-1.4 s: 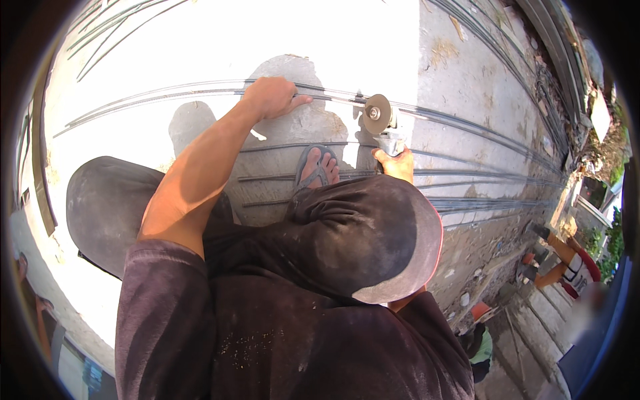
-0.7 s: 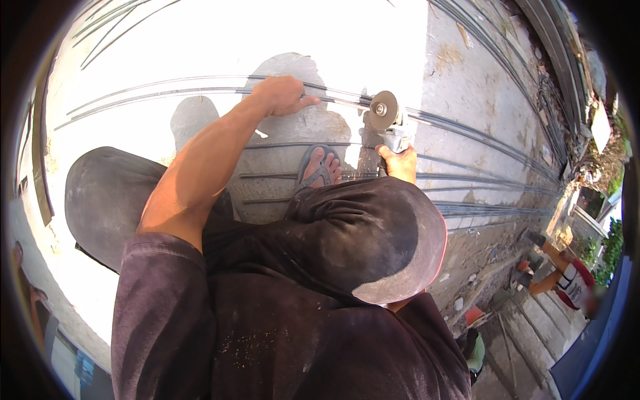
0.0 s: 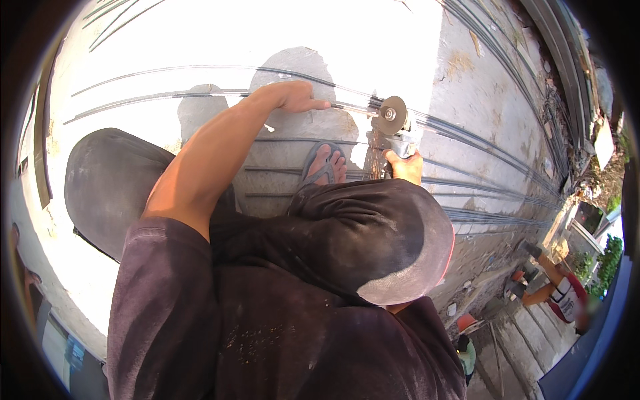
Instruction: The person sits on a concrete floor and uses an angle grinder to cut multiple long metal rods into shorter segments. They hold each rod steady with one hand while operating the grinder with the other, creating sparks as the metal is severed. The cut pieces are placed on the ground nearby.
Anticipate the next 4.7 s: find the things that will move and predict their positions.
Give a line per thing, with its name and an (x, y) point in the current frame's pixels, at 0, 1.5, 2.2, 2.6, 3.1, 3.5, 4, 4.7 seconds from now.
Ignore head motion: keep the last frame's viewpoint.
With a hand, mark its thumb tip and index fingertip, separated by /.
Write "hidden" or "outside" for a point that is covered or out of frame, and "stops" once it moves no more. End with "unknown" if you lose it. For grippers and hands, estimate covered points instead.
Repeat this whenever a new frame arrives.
angle grinder: (398, 128) (399, 140) (401, 126) (402, 125) (397, 127) (418, 146) (442, 174) (432, 180)
long thin metal rod: (215, 93) (218, 82) (221, 86) (219, 92) (218, 93) (197, 87) (223, 54) outside
left hand: (330, 105)/(295, 107) (335, 94)/(305, 101) (333, 96)/(302, 103) (334, 98)/(299, 106) (334, 97)/(298, 105) (340, 94)/(322, 93) (352, 78)/(318, 75) (319, 79)/(312, 64)
right hand: (388, 153)/(399, 145) (387, 162)/(397, 158) (390, 149)/(400, 144) (390, 147)/(400, 141) (388, 150)/(397, 144) (403, 165)/(411, 165) (423, 185)/(424, 184) (408, 186)/(408, 186)

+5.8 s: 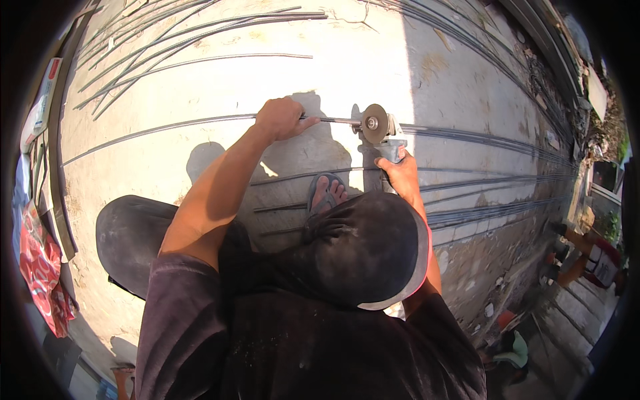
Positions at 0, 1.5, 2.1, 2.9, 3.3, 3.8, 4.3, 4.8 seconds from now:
long thin metal rod: (215, 119) (208, 120) (202, 125) (209, 125) (207, 126) (212, 127) (215, 128) (218, 133)
left hand: (316, 120)/(293, 121) (320, 122)/(296, 123) (324, 126)/(303, 122) (319, 126)/(296, 124) (320, 128)/(295, 129) (322, 128)/(297, 129) (324, 127)/(298, 132) (325, 129)/(294, 138)

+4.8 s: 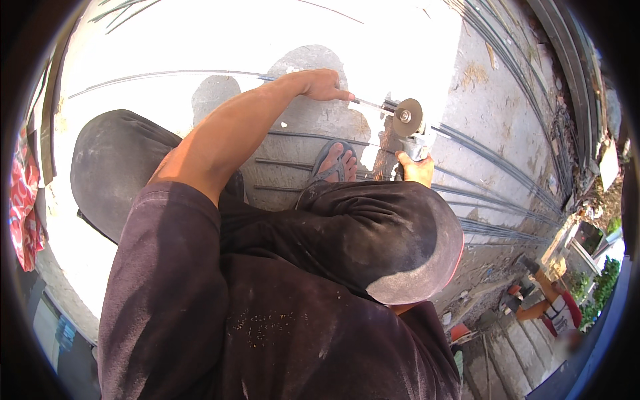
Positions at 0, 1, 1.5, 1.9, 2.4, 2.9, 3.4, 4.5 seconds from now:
long thin metal rod: (235, 71) (235, 73) (231, 84) (227, 90) (230, 86) (228, 90) (226, 92) (241, 73)
left hand: (354, 97)/(319, 96) (356, 98)/(325, 99) (355, 103)/(324, 103) (355, 102)/(325, 100) (353, 102)/(325, 100) (351, 104)/(327, 103) (345, 106)/(329, 105) (354, 85)/(332, 89)
right hand: (400, 155)/(409, 146) (401, 153)/(410, 146) (401, 157)/(411, 151) (400, 165)/(410, 161) (404, 155)/(413, 149) (403, 159)/(412, 156) (402, 164)/(409, 162) (406, 150)/(414, 145)

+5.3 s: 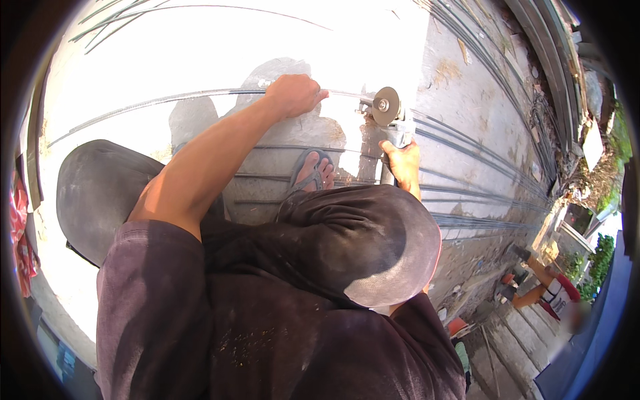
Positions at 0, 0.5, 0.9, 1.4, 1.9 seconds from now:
angle grinder: (393, 120) (393, 114) (430, 152) (434, 179) (443, 179)
long thin metal rod: (210, 92) (208, 94) (203, 83) (218, 17) (209, 14)
left hand: (327, 94)/(304, 99) (324, 95)/(307, 100) (323, 93)/(308, 96) (326, 93)/(316, 87) (274, 22)/(253, 11)
right hand: (383, 144)/(391, 137) (383, 138)/(390, 132) (408, 169)/(415, 166) (414, 188)/(411, 189) (453, 197)/(432, 174)

